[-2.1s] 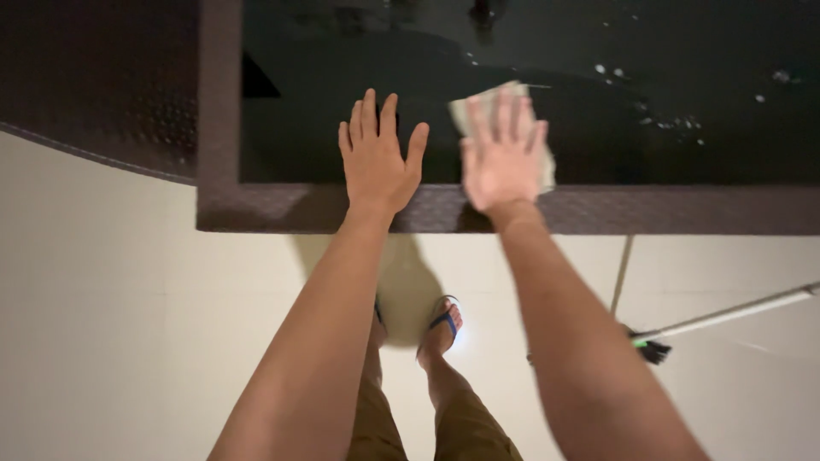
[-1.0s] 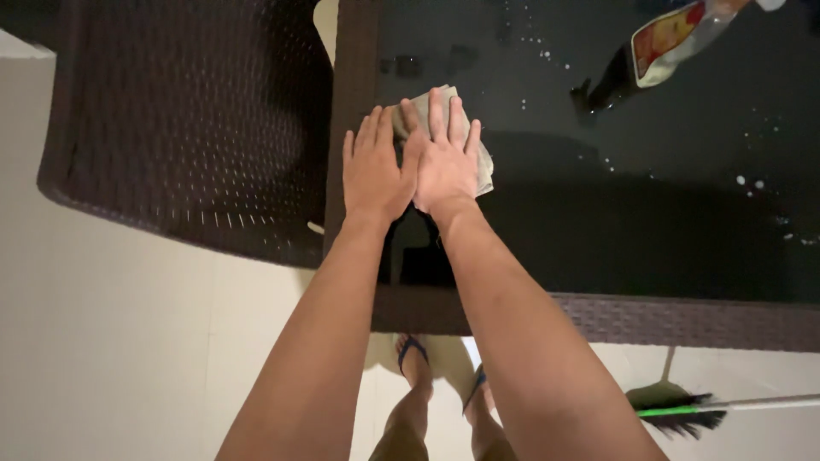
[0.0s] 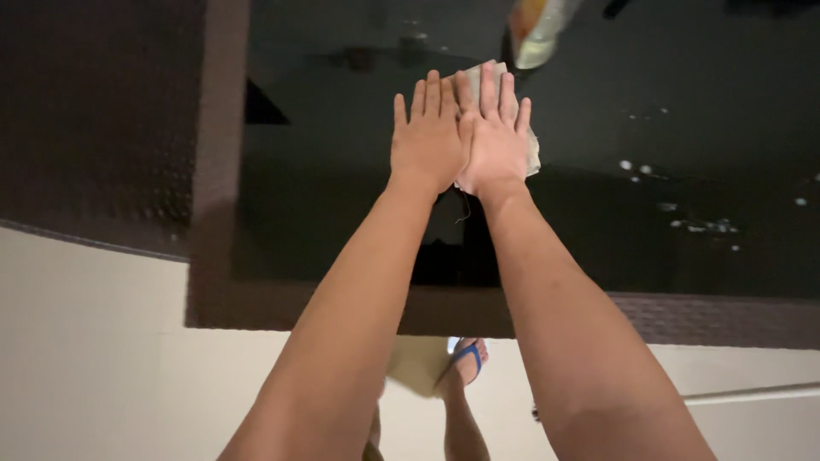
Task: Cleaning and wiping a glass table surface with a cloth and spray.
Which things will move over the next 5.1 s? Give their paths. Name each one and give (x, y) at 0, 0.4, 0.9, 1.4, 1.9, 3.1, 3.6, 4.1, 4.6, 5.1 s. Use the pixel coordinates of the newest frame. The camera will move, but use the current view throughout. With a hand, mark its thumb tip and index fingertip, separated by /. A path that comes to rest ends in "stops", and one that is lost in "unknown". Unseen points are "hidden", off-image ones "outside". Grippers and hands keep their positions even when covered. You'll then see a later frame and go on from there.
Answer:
folded beige cloth: (487, 125) (546, 129) (644, 135) (690, 148) (643, 168) (400, 156) (364, 184) (515, 159) (697, 171) (741, 139)
left hand: (469, 119)/(447, 79) (528, 121)/(507, 78) (637, 120)/(618, 77) (683, 135)/(671, 90) (640, 153)/(631, 113) (371, 153)/(350, 104) (361, 140)/(320, 104) (456, 134)/(413, 93) (603, 125)/(568, 79) (670, 117)/(644, 68)
right hand: (452, 144)/(465, 69) (504, 136)/(524, 75) (588, 150)/(628, 79) (641, 144)/(685, 91) (596, 165)/(643, 113) (369, 173)/(367, 101) (334, 210)/(323, 149) (483, 162)/(495, 111) (671, 159)/(699, 118) (710, 124)/(743, 86)

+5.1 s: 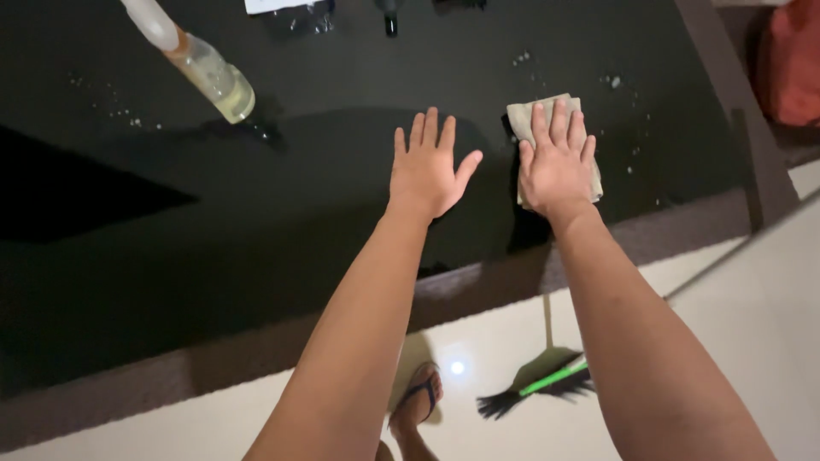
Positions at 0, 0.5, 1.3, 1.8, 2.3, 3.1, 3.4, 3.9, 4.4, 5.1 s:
folded beige cloth: (555, 151) (558, 118) (568, 68) (485, 66) (391, 97) (407, 100) (484, 86) (625, 78) (716, 114) (706, 174)
left hand: (476, 153)/(444, 114) (467, 117)/(443, 87) (466, 62)/(452, 65) (386, 77)/(377, 73) (363, 97)/(333, 77) (392, 82)/(360, 61) (482, 72)/(444, 38) (634, 62)/(603, 17) (723, 104)/(709, 48) (722, 158)/(707, 114)
right hand: (524, 145)/(540, 104) (529, 111)/(542, 71) (538, 63)/(545, 24) (458, 56)/(463, 20) (357, 100)/(355, 63) (385, 141)/(364, 75) (446, 122)/(442, 53) (570, 99)/(594, 26) (656, 126)/(697, 57) (651, 172)/(699, 117)

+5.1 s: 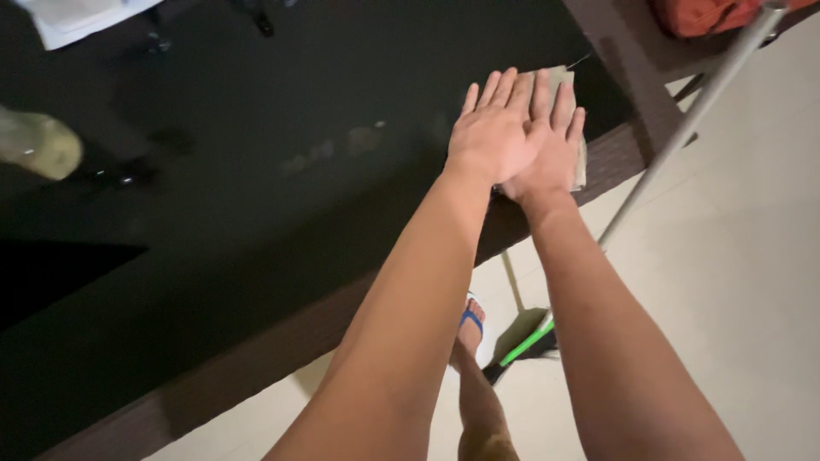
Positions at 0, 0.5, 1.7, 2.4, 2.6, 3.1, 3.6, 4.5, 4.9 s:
folded beige cloth: (538, 132) (427, 164) (296, 132) (476, 7) outside outside outside outside outside
left hand: (543, 115)/(528, 71) (414, 161)/(396, 117) (276, 118)/(240, 83) outside outside outside outside outside (467, 0)/outside
right hand: (491, 139)/(521, 76) (387, 184)/(393, 122) (261, 175)/(230, 99) (438, 45)/outside (460, 21)/outside (475, 3)/outside outside outside outside

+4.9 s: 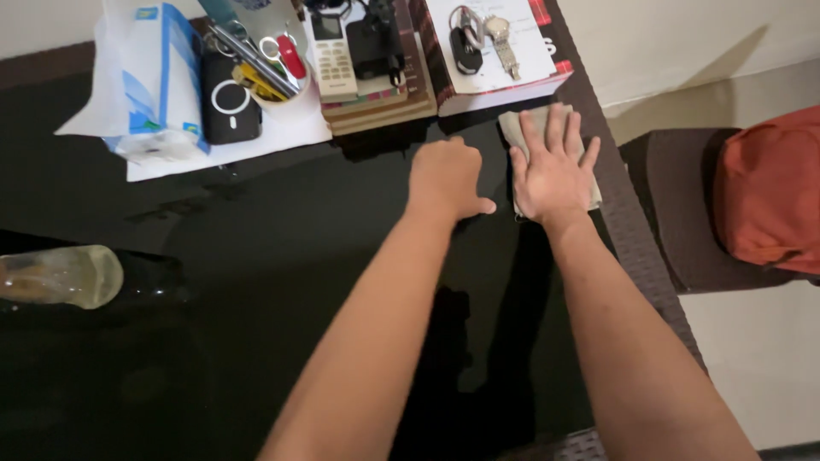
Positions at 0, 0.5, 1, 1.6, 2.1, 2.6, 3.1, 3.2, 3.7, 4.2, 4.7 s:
folded beige cloth: (551, 160) (557, 164) (550, 160) (486, 154) (414, 176) (463, 183) (534, 198) (546, 208) (543, 269) (345, 285) (231, 315)
left hand: (484, 211)/(462, 171) (475, 195)/(473, 167) (472, 174)/(470, 160) (393, 177)/(387, 162) (387, 164)/(370, 141) (454, 164)/(423, 132) (536, 180)/(513, 138) (547, 191)/(528, 146) (541, 257)/(530, 211) (329, 269)/(325, 228) (207, 313)/(194, 266)
right hand: (515, 152)/(527, 112) (522, 155)/(537, 114) (519, 142)/(530, 107) (448, 139)/(459, 101) (379, 196)/(373, 142) (428, 212)/(423, 143) (483, 219)/(503, 151) (497, 227)/(519, 160) (485, 277)/(522, 216) (286, 304)/(311, 238) (192, 348)/(180, 282)

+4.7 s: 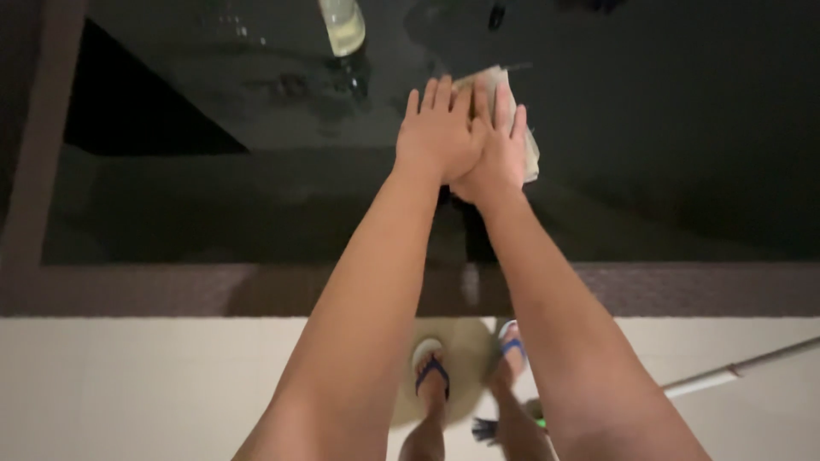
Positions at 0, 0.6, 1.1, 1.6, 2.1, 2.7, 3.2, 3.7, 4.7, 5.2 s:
folded beige cloth: (491, 132) (474, 179) (607, 171) (771, 203) (799, 217) (744, 216) (570, 200) (430, 194) (297, 191) (283, 162)
left hand: (478, 120)/(464, 83) (461, 173)/(439, 133) (602, 157)/(585, 111) (782, 180)/(771, 131) (811, 190)/(805, 147) (757, 191)/(743, 155) (559, 188)/(555, 150) (405, 189)/(399, 147) (269, 196)/(245, 156) (247, 162)/(228, 136)
right hand: (443, 159)/(456, 91) (431, 211)/(435, 144) (550, 196)/(575, 126) (692, 208)/(759, 143) (710, 222)/(798, 155) (673, 215)/(739, 161) (513, 209)/(552, 151) (393, 223)/(404, 163) (276, 217)/(254, 164) (252, 182)/(230, 142)

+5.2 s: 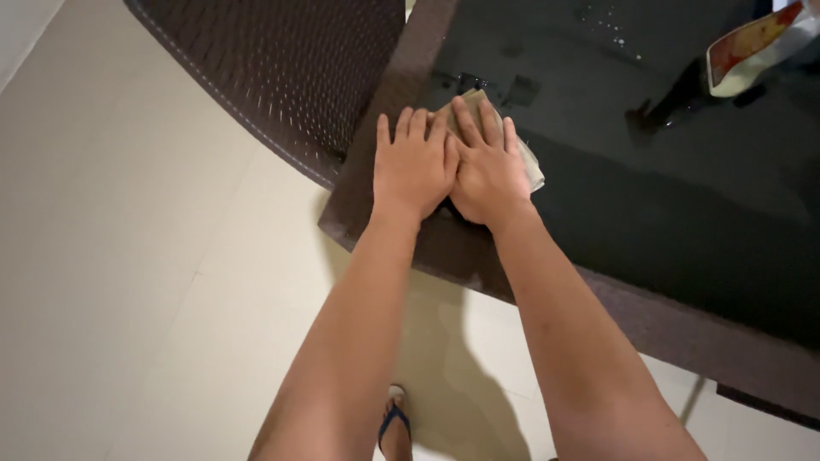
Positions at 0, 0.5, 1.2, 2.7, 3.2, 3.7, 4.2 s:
folded beige cloth: (484, 151) (493, 109) (486, 63) outside outside stops
left hand: (451, 142)/(438, 114) (465, 89)/(451, 57) (462, 47)/(455, 13) outside outside outside outside
right hand: (448, 163)/(439, 120) (457, 127)/(452, 65) (447, 72)/(455, 14) outside outside outside outside

